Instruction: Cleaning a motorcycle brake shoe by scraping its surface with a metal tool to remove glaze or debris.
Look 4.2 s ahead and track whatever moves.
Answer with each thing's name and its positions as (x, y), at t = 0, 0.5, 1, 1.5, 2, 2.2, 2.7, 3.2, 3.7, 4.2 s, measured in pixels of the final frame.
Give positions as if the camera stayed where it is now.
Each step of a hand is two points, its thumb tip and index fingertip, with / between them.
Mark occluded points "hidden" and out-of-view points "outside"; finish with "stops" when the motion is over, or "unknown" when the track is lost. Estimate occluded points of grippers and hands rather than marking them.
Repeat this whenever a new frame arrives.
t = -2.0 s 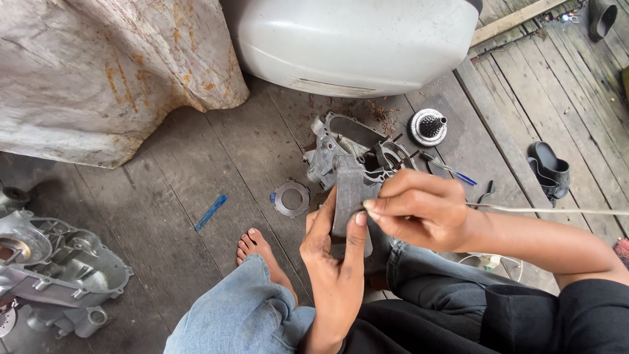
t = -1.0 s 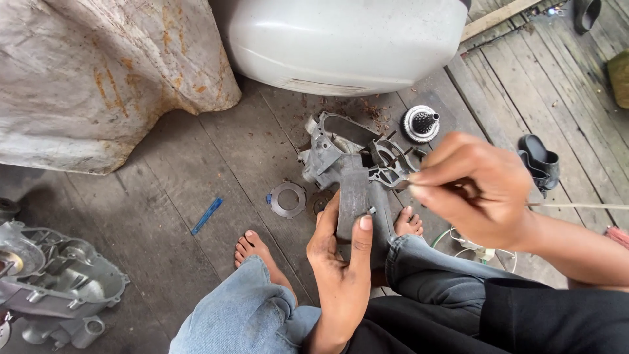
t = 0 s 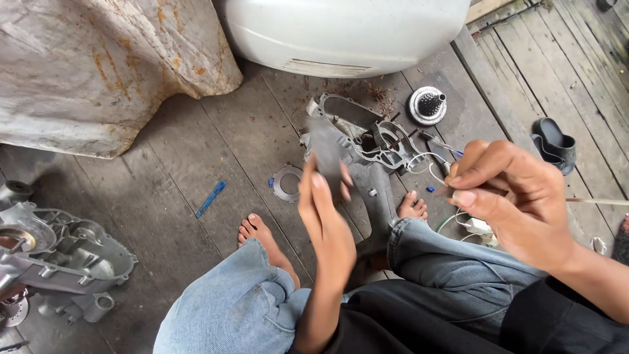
grey curved brake shoe: (325, 157) (272, 187) (311, 153) (347, 164) (369, 201) (368, 199) (370, 199) (369, 206) stops
thin metal scraper blade: (444, 192) (436, 186) (419, 191) (411, 185) (390, 195) (385, 195) (386, 204) (389, 214) (390, 213) (385, 226)
left hand: (318, 178)/(322, 149) (286, 179)/(271, 173) (309, 160)/(318, 150) (353, 184)/(354, 164) (378, 223)/(369, 187) (377, 222)/(364, 184) (378, 221)/(367, 183) (378, 228)/(369, 190) (380, 229)/(366, 190) (381, 233)/(368, 194)
right hand: (460, 199)/(464, 191) (443, 198)/(445, 194) (432, 194)/(425, 190) (418, 201)/(407, 175) (402, 206)/(398, 191) (398, 203)/(395, 190) (399, 205)/(401, 201) (395, 218)/(395, 203) (400, 218)/(403, 210) (398, 226)/(399, 219)

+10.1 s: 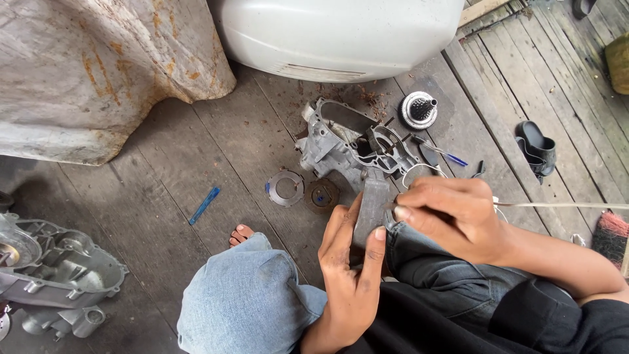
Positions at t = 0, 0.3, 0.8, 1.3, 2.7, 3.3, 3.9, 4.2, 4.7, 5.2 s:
left hand: (382, 232)/(372, 194) (383, 230)/(373, 194) (388, 231)/(387, 197) (386, 230)/(379, 192) (382, 234)/(372, 195) (381, 232)/(369, 195) (372, 235)/(369, 194) (367, 235)/(368, 195) stops
right hand: (400, 221)/(396, 217) (398, 227)/(398, 220) (405, 220)/(402, 217) (404, 220)/(399, 216) (397, 217)/(397, 212) (393, 221)/(391, 214) (400, 216)/(396, 191) (403, 218)/(399, 184) (406, 223)/(399, 212) (408, 225)/(404, 214)

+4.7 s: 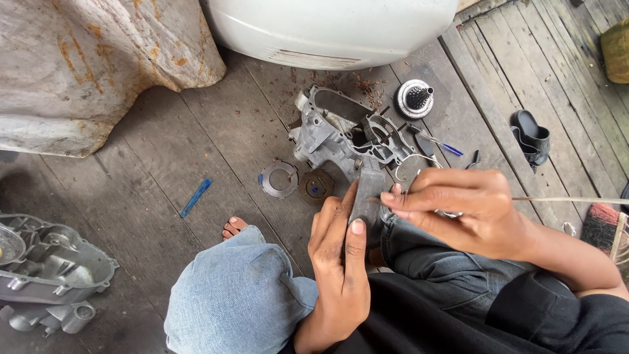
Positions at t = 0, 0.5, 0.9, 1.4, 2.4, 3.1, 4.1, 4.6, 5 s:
grey curved brake shoe: (367, 202) (368, 203) (340, 184) (333, 198) (419, 211) (313, 186) (332, 195) (343, 196) (346, 198)
thin metal scraper blade: (376, 201) (378, 197) (382, 190) (372, 216) (401, 202) (390, 205) (353, 224) (358, 215) (362, 223)
left hand: (360, 222)/(363, 185) (361, 223)/(368, 186) (345, 209)/(343, 176) (355, 218)/(312, 185) (402, 220)/(406, 219) (314, 191)/(328, 173) (327, 204)/(343, 179) (331, 202)/(347, 177) (336, 203)/(359, 183)
right hand: (404, 213)/(396, 202) (406, 216)/(402, 205) (395, 207)/(385, 176) (387, 224)/(354, 186) (456, 207)/(415, 190) (416, 207)/(395, 192) (385, 233)/(364, 230) (391, 222)/(373, 218) (392, 228)/(378, 227)

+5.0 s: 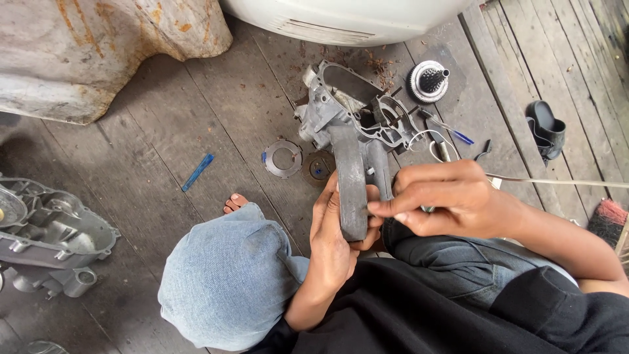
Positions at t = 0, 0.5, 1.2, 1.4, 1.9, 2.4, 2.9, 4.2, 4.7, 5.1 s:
grey curved brake shoe: (351, 182) (360, 185) (364, 187) (358, 185) (356, 184) (355, 184) (354, 184) (362, 187) (348, 181) (351, 182)
thin metal scraper blade: (366, 208) (372, 201) (374, 196) (371, 200) (367, 200) (365, 196) (364, 197) (370, 203) (363, 188) (374, 188)
left hand: (340, 186)/(365, 168) (347, 187)/(378, 179) (349, 189)/(372, 167) (344, 183)/(373, 175) (340, 183)/(368, 173) (340, 188)/(358, 165) (341, 187)/(363, 168) (346, 185)/(375, 172) (337, 182)/(363, 164) (340, 183)/(373, 173)
right hand: (396, 214)/(382, 213) (400, 210)/(389, 207) (404, 212)/(393, 212) (399, 210)/(387, 216) (397, 211)/(387, 216) (388, 214)/(389, 219) (392, 212)/(386, 215) (399, 208)/(388, 207) (392, 202)/(373, 190) (391, 193)/(379, 177)

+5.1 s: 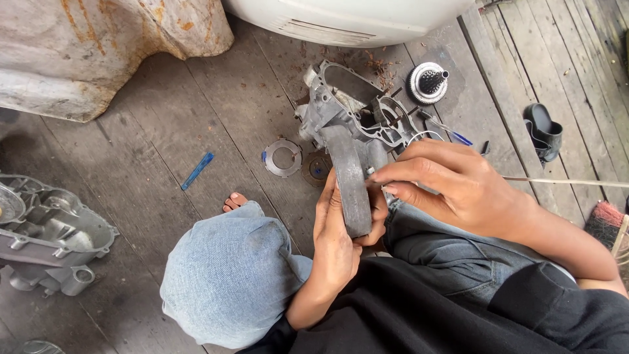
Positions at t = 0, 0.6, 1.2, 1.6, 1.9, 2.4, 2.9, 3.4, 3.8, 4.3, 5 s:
grey curved brake shoe: (351, 180) (350, 180) (357, 183) (366, 189) (363, 188) (367, 190) (367, 190) (365, 188) stops
thin metal scraper blade: (374, 185) (382, 191) (372, 197) (377, 206) (377, 209) (376, 213) (377, 210) stops
left hand: (340, 181)/(373, 171) (339, 182)/(365, 165) (346, 186)/(369, 170) (354, 187)/(385, 181) (354, 187)/(383, 181) (354, 190)/(382, 177) (353, 190)/(382, 185) (352, 188)/(381, 175) (350, 186)/(377, 175) (350, 186)/(378, 172) (349, 178)/(377, 191)
right hand: (391, 190)/(380, 174) (394, 201)/(379, 181) (387, 208)/(387, 200) (391, 213)/(394, 208) (390, 213)/(398, 211) (389, 216)/(402, 216) (392, 214)/(403, 214) (391, 215)/(401, 214) (390, 215)/(400, 213) (387, 215)/(399, 215) (382, 212)/(395, 222)

